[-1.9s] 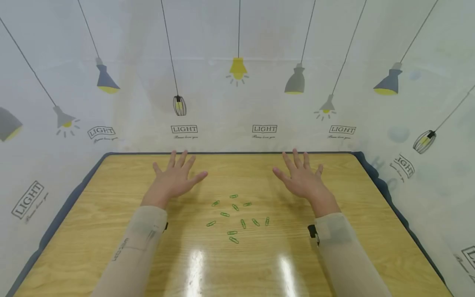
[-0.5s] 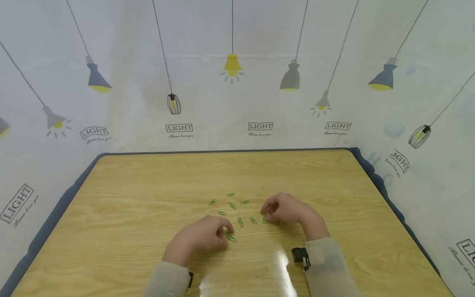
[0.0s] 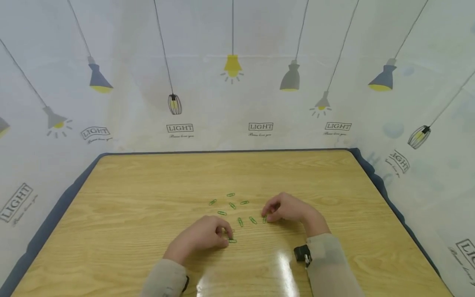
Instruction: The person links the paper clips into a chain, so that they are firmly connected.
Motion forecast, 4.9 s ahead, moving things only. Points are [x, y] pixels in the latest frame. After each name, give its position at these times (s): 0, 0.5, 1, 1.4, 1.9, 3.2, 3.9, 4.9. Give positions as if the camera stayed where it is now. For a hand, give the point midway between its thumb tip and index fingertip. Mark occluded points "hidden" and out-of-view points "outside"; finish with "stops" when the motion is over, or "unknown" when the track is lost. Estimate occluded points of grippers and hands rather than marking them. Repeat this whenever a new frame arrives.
green paper clip: [232, 241] [233, 242] [234, 243] [234, 244] [233, 238] [231, 203] [234, 201] [234, 197]
green paper clip: [264, 219] [265, 220] [264, 222] [264, 222] [263, 224] [242, 202] [239, 200] [242, 198]
left hand: [232, 237] [231, 239] [232, 239] [233, 240] [232, 234] [230, 194] stops
right hand: [264, 214] [264, 214] [265, 217] [264, 217] [264, 219] [244, 197] [240, 199] [243, 195]

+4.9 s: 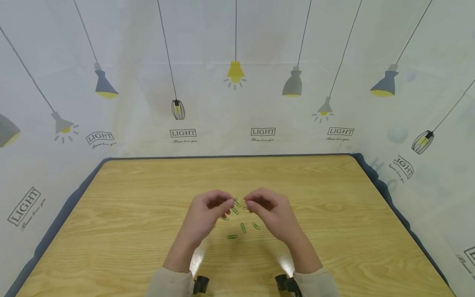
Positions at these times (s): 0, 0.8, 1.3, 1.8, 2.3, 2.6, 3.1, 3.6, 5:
green paper clip: [244, 203] [239, 201] [241, 201] [241, 202] [238, 199] [239, 199] [240, 201] [240, 201] [237, 192]
green paper clip: [255, 226] [255, 226] [255, 226] [255, 226] [255, 226] [255, 226] [256, 225] [258, 222] [240, 189]
right hand: [246, 200] [242, 200] [246, 200] [244, 199] [252, 210] [254, 217] [256, 220] [259, 218] [244, 191]

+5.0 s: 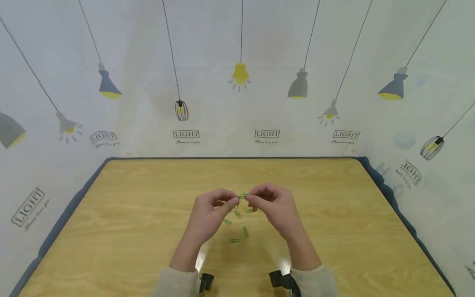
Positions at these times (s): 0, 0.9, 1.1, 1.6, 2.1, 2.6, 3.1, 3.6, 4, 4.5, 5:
green paper clip: [244, 196] [246, 196] [244, 197] [242, 198] [239, 196] [237, 196] [230, 195] [229, 196] [231, 197] [230, 198] [232, 205]
green paper clip: [246, 232] [246, 232] [246, 232] [246, 232] [246, 232] [246, 232] [246, 232] [245, 232] [246, 231] [243, 220] [239, 208]
left hand: [239, 198] [237, 199] [238, 200] [242, 195] [239, 193] [236, 193] [229, 193] [228, 193] [230, 193] [229, 194] [231, 201]
right hand: [247, 195] [251, 195] [248, 195] [245, 195] [244, 193] [248, 194] [246, 222] [245, 227] [247, 227] [245, 216] [244, 204]

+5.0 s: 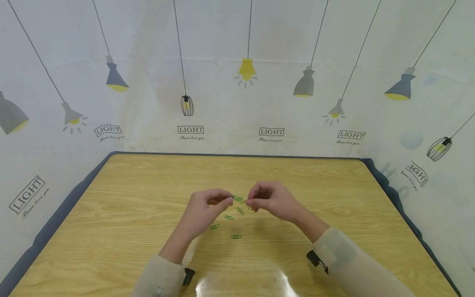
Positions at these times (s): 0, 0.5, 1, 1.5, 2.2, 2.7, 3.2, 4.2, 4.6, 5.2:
green paper clip: [243, 202] [244, 190] [239, 195] [240, 196] stops
right hand: [248, 200] [248, 193] [242, 194] [244, 194] [248, 193] [243, 193] [243, 193] [251, 201] [253, 204] [255, 206]

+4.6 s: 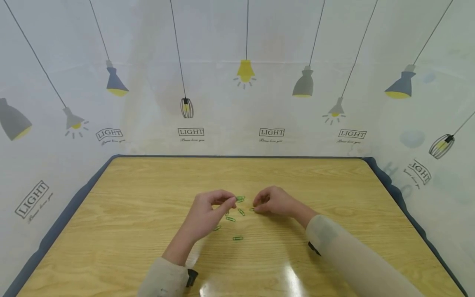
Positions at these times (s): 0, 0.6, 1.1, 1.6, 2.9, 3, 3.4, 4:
green paper clip: [253, 209] [255, 213] [254, 213] [248, 190] [240, 197] [240, 197] [240, 202] [245, 204]
right hand: [254, 205] [256, 208] [256, 207] [250, 188] [243, 192] [243, 193] [243, 195] [248, 195]

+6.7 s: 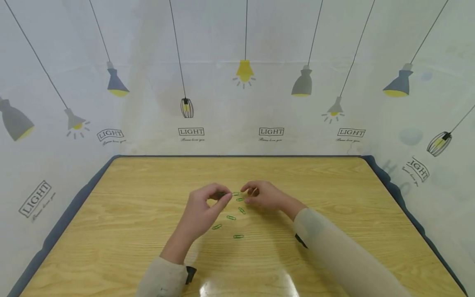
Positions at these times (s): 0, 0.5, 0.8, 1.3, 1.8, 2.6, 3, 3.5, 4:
green paper clip: [236, 194] [229, 199] [227, 197] [233, 192] [241, 190] [240, 187] stops
green paper clip: [240, 200] [239, 200] [240, 201] [251, 180] [252, 175] [253, 173] [247, 172] [240, 183] [240, 183]
left hand: [233, 193] [229, 191] [226, 189] [231, 188] [237, 187] [236, 184] stops
right hand: [243, 194] [241, 197] [243, 198] [249, 178] [252, 174] [253, 172] [249, 173] [243, 180] [241, 179]

